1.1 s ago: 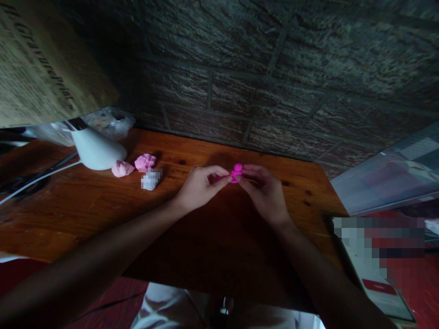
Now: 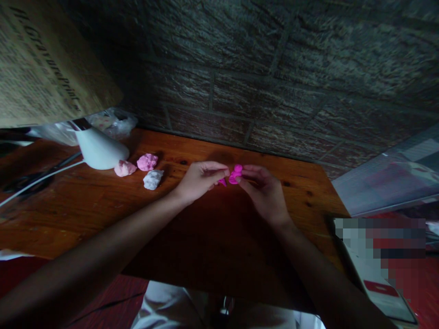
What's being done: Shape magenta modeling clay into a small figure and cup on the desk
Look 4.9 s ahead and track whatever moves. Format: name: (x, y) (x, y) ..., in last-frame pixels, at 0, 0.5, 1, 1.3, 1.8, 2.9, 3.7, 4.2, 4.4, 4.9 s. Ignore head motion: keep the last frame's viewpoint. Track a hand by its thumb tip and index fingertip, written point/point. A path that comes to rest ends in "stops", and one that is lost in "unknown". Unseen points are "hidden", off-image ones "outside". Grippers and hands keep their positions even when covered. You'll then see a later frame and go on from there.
magenta clay figure: (236, 175) (234, 176) (236, 174) (237, 173) (238, 173) (238, 173) (249, 176) (248, 175) (244, 177) (243, 176)
small magenta clay strip: (222, 182) (223, 182) hidden hidden hidden (223, 182) (224, 181) (232, 189) stops
left hand: (230, 173)/(231, 172) (232, 175)/(230, 173) (234, 174)/(232, 181) (236, 177)/(233, 181) (236, 177)/(233, 181) (229, 171)/(225, 180) (225, 185)/(228, 184) (234, 180)/(234, 177) (237, 179)/(237, 173) (241, 187)/(238, 170)
right hand: (236, 178)/(241, 168) (234, 180)/(239, 170) (236, 178)/(241, 168) (236, 178)/(241, 169) (237, 178)/(241, 169) (238, 177)/(243, 168) (247, 179)/(252, 168) (245, 179)/(249, 168) (242, 181)/(245, 168) (240, 181)/(244, 168)

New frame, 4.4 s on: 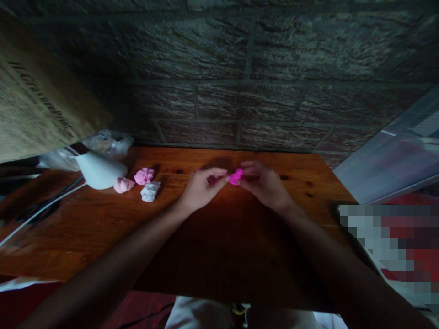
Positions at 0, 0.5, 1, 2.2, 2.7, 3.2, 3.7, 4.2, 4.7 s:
magenta clay figure: (236, 176) (233, 175) (232, 175) (235, 172) (257, 165) (259, 169) stops
small magenta clay strip: (223, 190) (223, 190) (223, 190) (223, 190) (223, 190) (223, 188) (229, 181) stops
left hand: (230, 180)/(230, 174) (234, 187)/(230, 171) (228, 180)/(227, 170) (223, 178)/(228, 173) (229, 188)/(230, 180) (226, 188)/(229, 190) (228, 181)/(225, 174) (230, 185)/(230, 178) (229, 188)/(231, 180)
right hand: (236, 181)/(238, 168) (233, 181)/(235, 168) (232, 180)/(234, 165) (235, 178)/(237, 163) (254, 168)/(260, 159) unknown

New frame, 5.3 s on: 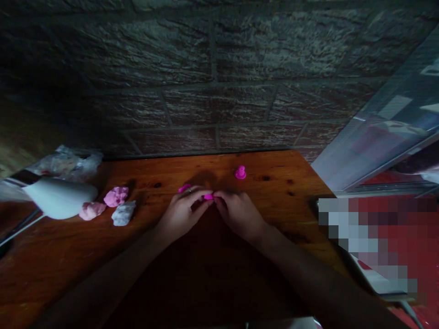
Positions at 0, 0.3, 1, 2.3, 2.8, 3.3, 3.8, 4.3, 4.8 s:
small magenta clay strip: (209, 196) (210, 197) (204, 198) (206, 200) hidden hidden hidden hidden (201, 202)
left hand: (211, 201)/(215, 198) (213, 201)/(214, 201) (206, 200)/(211, 197) (211, 204)/(214, 198) (211, 204)/(216, 196) (207, 195)/(213, 194) (207, 196)/(213, 195) (208, 197)/(215, 195) (203, 192)/(208, 197)
right hand: (215, 198)/(210, 205) (219, 198)/(213, 199) (208, 206)/(206, 206) (209, 201)/(209, 203) (209, 200)/(211, 204) (209, 199)/(208, 199) (206, 201)/(207, 202) (206, 202)/(208, 202) (211, 196)/(207, 196)

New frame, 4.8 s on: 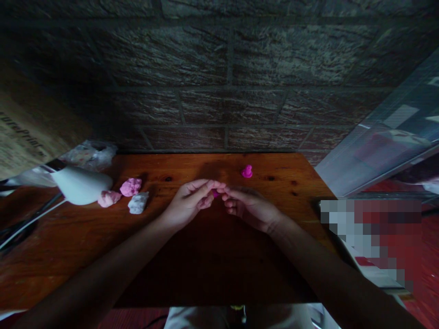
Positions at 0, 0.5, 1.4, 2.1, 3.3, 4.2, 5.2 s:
magenta clay figure: (247, 172) (247, 172) (247, 172) (247, 172) (247, 172) (247, 169) (234, 182)
left hand: (218, 185)/(220, 190) (214, 180)/(220, 192) (223, 191)/(224, 189) (223, 191)/(225, 190) (223, 193)/(221, 189) (251, 175)/(246, 159) (237, 189)/(233, 173)
right hand: (225, 189)/(219, 190) (223, 190)/(219, 183) (224, 186)/(221, 190) (224, 187)/(221, 191) (222, 191)/(219, 186) (276, 155)/(279, 154) (240, 185)/(238, 184)

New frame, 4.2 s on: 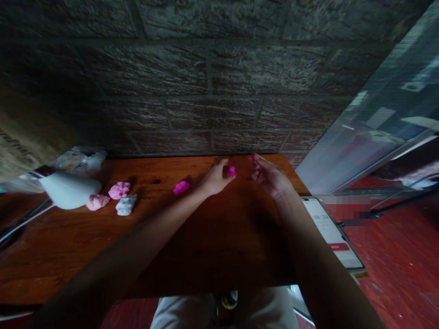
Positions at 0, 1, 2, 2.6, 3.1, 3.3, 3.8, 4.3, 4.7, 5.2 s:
magenta clay figure: (231, 171) (216, 183) (217, 184) (218, 184) (220, 185) (220, 185) (219, 185) stops
left hand: (235, 176)/(231, 162) (218, 189)/(215, 175) (219, 190)/(216, 178) stops
right hand: (252, 157)/(256, 156) (220, 185)/(219, 184) (221, 181)/(222, 183) (220, 184)/(220, 184) (222, 182)/(222, 182) (222, 182)/(222, 179) (222, 181)/(223, 181) (218, 185)/(220, 187) (217, 183)/(221, 189) (218, 188)/(219, 189)

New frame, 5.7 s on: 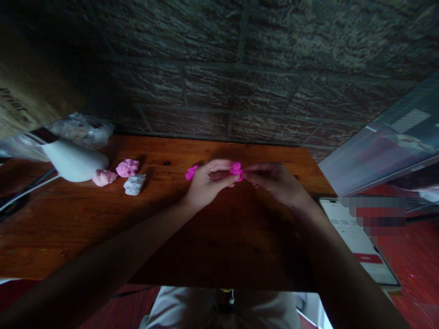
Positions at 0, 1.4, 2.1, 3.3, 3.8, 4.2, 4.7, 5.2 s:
magenta clay figure: (237, 171) (238, 170) (237, 170) (259, 162) (254, 159) (250, 156) (239, 155) (239, 155)
magenta clay lump: (191, 173) (191, 173) (191, 173) (191, 173) (191, 173) (193, 172) (195, 171) (193, 164)
left hand: (241, 179)/(236, 166) (240, 177)/(238, 167) (240, 183)/(238, 167) (241, 184)/(237, 171) (240, 183)/(236, 171) (216, 161)/(216, 154) (199, 176)/(204, 172) (198, 164)/(202, 156)
right hand: (240, 175)/(238, 178) (243, 174)/(240, 176) (240, 184)/(234, 168) (255, 166)/(257, 158) unknown

